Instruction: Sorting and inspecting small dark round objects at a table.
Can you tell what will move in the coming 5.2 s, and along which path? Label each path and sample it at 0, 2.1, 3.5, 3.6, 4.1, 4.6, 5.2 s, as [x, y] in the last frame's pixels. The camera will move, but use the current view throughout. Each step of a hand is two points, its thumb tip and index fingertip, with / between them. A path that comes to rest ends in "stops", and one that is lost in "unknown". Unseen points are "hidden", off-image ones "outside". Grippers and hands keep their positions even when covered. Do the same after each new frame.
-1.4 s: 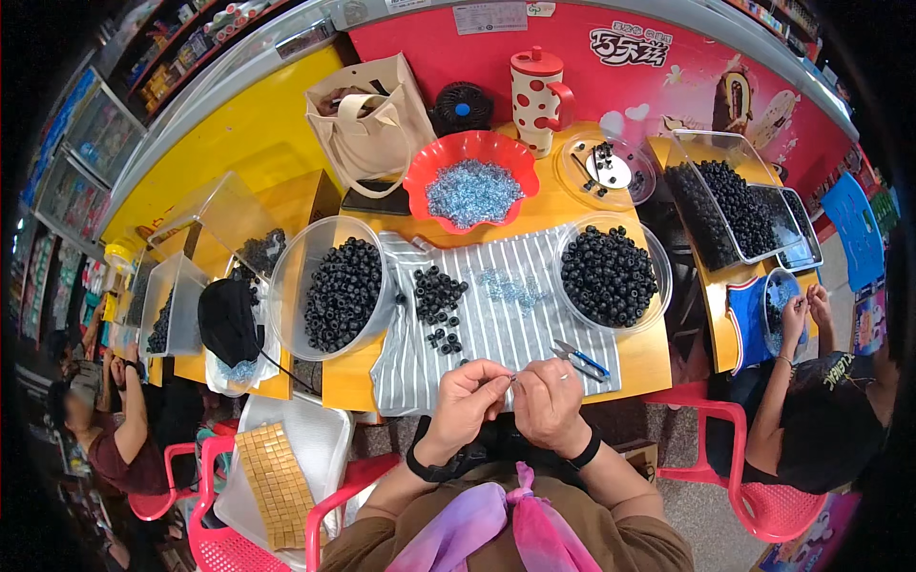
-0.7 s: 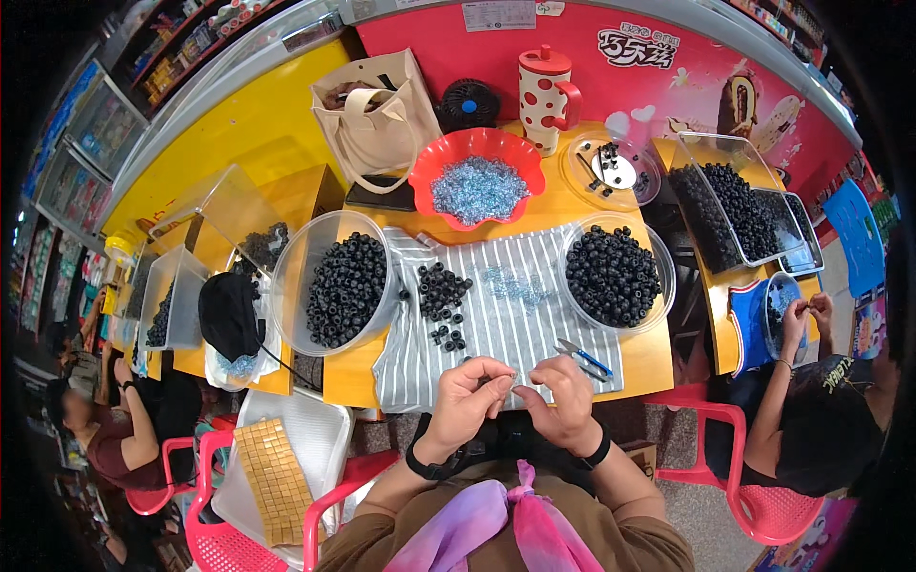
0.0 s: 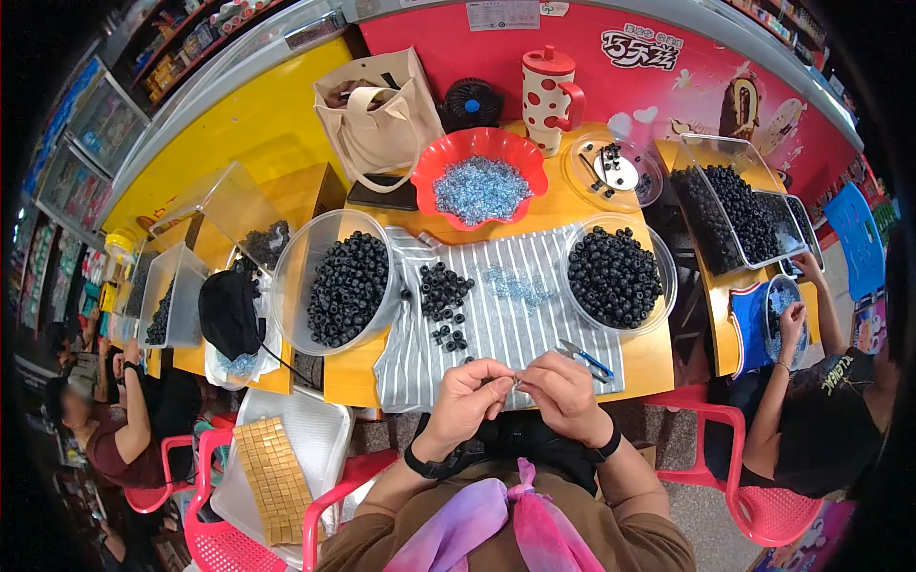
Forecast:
left hand: [507, 378]/[514, 379] [505, 358]/[499, 345] [480, 402]/[490, 386] [479, 399]/[491, 381] [478, 386]/[488, 381] [483, 386]/[493, 379] [489, 408]/[498, 402]
right hand: [525, 387]/[523, 374] [545, 359]/[543, 355] [548, 374]/[543, 364] [557, 372]/[555, 363] [526, 378]/[528, 378] [505, 396]/[502, 388] [498, 412]/[497, 408]

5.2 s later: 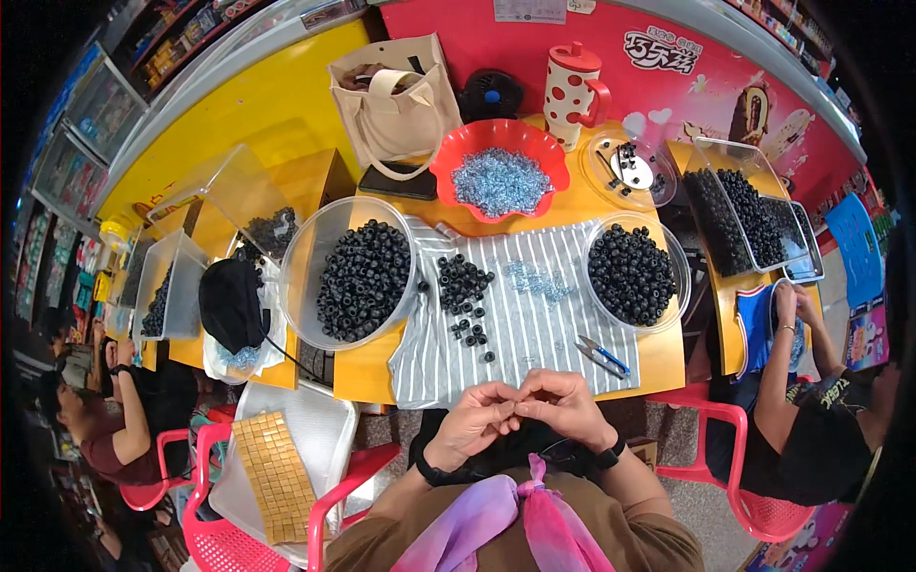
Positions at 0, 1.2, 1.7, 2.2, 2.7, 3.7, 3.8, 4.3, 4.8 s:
black plastic ring piece: hidden [452, 372] [488, 380] [508, 386] [508, 392] [513, 397] [516, 398] hidden hidden
left hand: [508, 403]/[516, 397] [440, 372]/[446, 361] [477, 379]/[484, 366] [496, 383]/[504, 372] [502, 392]/[508, 386] [504, 388]/[513, 368] [507, 390]/[517, 363] [511, 403]/[520, 381] [484, 368]/[485, 355]
right hand: [519, 408]/[518, 403] [466, 347]/[469, 338] [501, 390]/[500, 387] [518, 391]/[518, 389] [515, 395]/[521, 396] [518, 400]/[519, 375] [520, 403]/[517, 380] [517, 418]/[512, 403] [632, 297]/[634, 281]

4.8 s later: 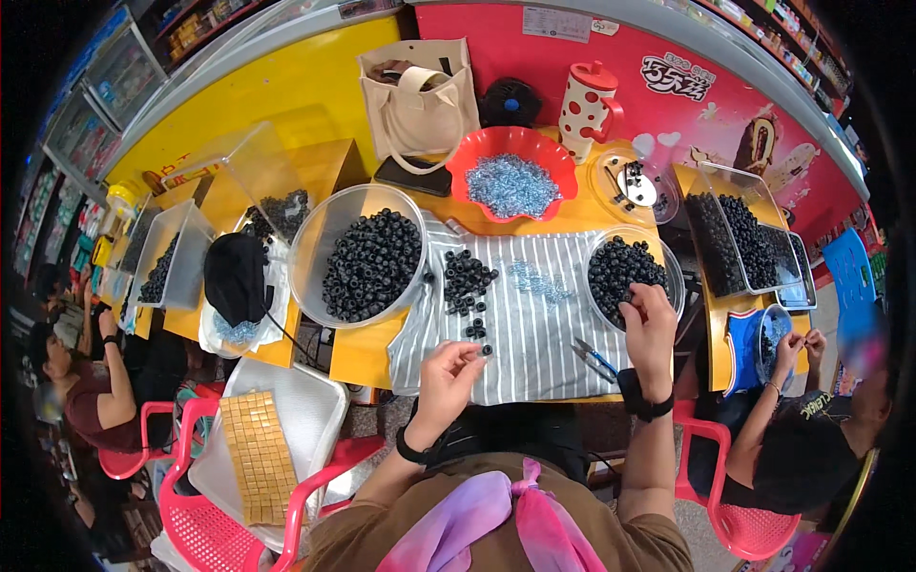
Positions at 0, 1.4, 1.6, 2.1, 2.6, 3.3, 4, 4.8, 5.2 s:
black plastic ring piece: [487, 350] [498, 369] [503, 375] [506, 380] [515, 394] [449, 354] [447, 353] [483, 362] [505, 367]
small black plastic insert: hidden hidden hidden hidden hidden hidden [486, 344] [514, 356] [512, 369]
left hand: [481, 362]/[482, 349] [500, 383]/[502, 363] [502, 387]/[506, 369] [507, 389]/[507, 372] [515, 404]/[515, 393] [444, 360]/[446, 347] [441, 358]/[449, 347] [470, 364]/[482, 352] [493, 368]/[502, 358]
right hand: [629, 305]/[632, 290] [521, 378]/[521, 374] [518, 380]/[516, 376] [524, 384]/[523, 382] [519, 396]/[523, 395] [496, 328]/[495, 324] [492, 349]/[492, 340] [516, 362]/[518, 360] [518, 371]/[516, 369]

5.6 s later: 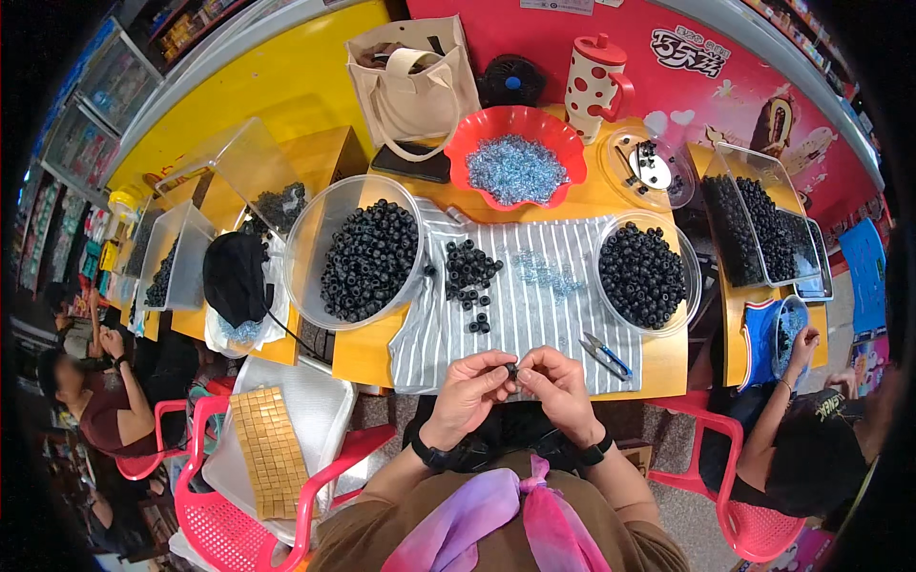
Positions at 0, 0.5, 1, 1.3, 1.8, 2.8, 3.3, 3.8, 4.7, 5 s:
left hand: [501, 370]/[512, 358] [506, 368]/[513, 354] [501, 374]/[511, 359] [498, 368]/[511, 357] [498, 368]/[513, 344] [504, 374]/[515, 356] [507, 387]/[523, 366] [511, 383]/[529, 352] [475, 335]/[473, 324] [472, 339]/[467, 329]
right hand: [521, 372]/[519, 372] [522, 373]/[523, 374] [518, 380]/[523, 378] [516, 383]/[522, 380] [514, 384]/[517, 357] [510, 387]/[516, 364] [516, 401]/[515, 391] [511, 402]/[513, 374] [583, 337]/[582, 329] [569, 345]/[571, 344]

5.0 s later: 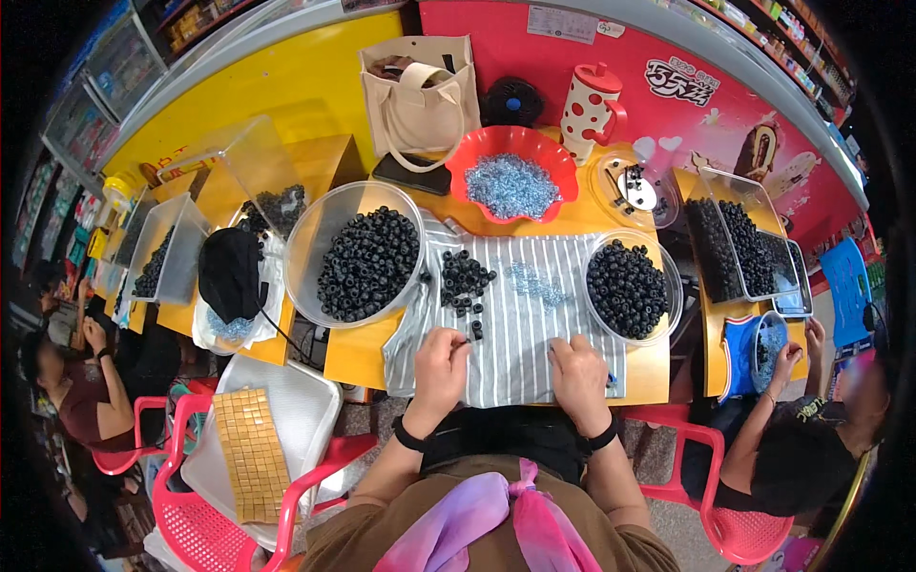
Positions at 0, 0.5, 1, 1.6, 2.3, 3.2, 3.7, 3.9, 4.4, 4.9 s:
black plastic ring piece: [467, 340] [504, 367] [514, 381] [469, 359] [468, 368] [466, 364] [471, 360] [485, 360] [507, 370] [506, 372]
left hand: [463, 347]/[460, 338] [493, 364]/[504, 351] [503, 382]/[515, 375] [466, 358]/[480, 349] [464, 366]/[478, 358] [454, 361]/[467, 354] [458, 359]/[469, 347] [472, 360]/[482, 349] [490, 365]/[500, 357] [493, 371]/[503, 362]
right hand: [557, 356]/[559, 355] [520, 379]/[523, 377] [519, 387]/[523, 382] [510, 359]/[513, 340] [448, 307]/[450, 300] [527, 358]/[533, 348] [524, 362]/[532, 361] [523, 360]/[529, 360] [517, 379]/[518, 371] [515, 380]/[516, 373]

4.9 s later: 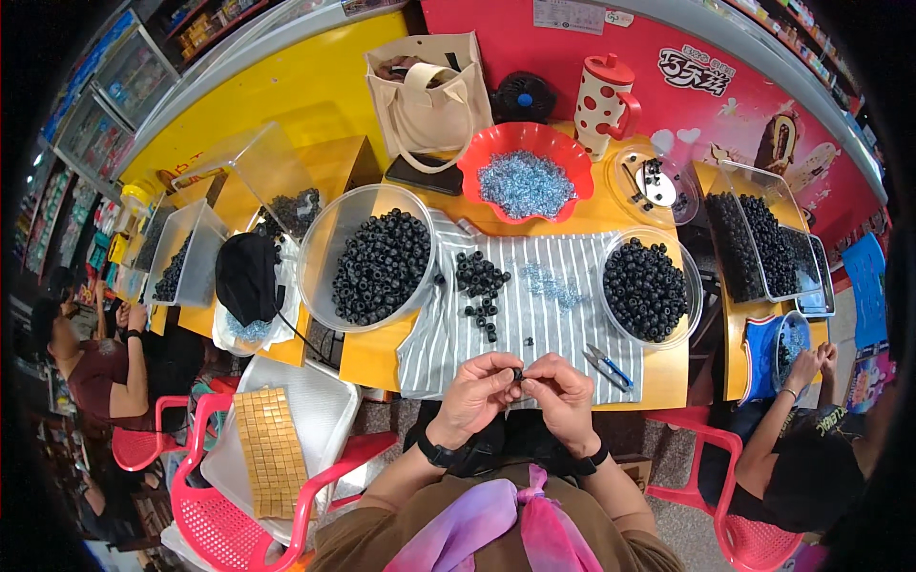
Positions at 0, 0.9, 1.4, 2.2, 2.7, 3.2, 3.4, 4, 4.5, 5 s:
black plastic ring piece: [517, 375] [525, 393] [527, 394] [529, 396] hidden hidden hidden hidden hidden hidden
black plastic ring piece: [492, 337] [492, 337] [492, 337] [492, 337] [492, 337] [490, 343] [489, 345] [494, 353] [497, 360] [500, 365]
left hand: [505, 373]/[516, 363] [520, 384]/[532, 351] [523, 393]/[537, 374] [525, 391]/[538, 363] [528, 401]/[536, 385] [494, 349]/[493, 341] [484, 348]/[484, 342] [496, 360]/[490, 355] [497, 367]/[502, 353] [494, 367]/[503, 356]
right hand: [527, 382]/[528, 375] [531, 404]/[523, 375] [530, 406]/[522, 384] [534, 411]/[528, 387] [563, 389]/[561, 375] [546, 351]/[545, 338] [527, 353]/[534, 351] [573, 327]/[577, 315] [567, 321]/[563, 315] [559, 311]/[554, 307]

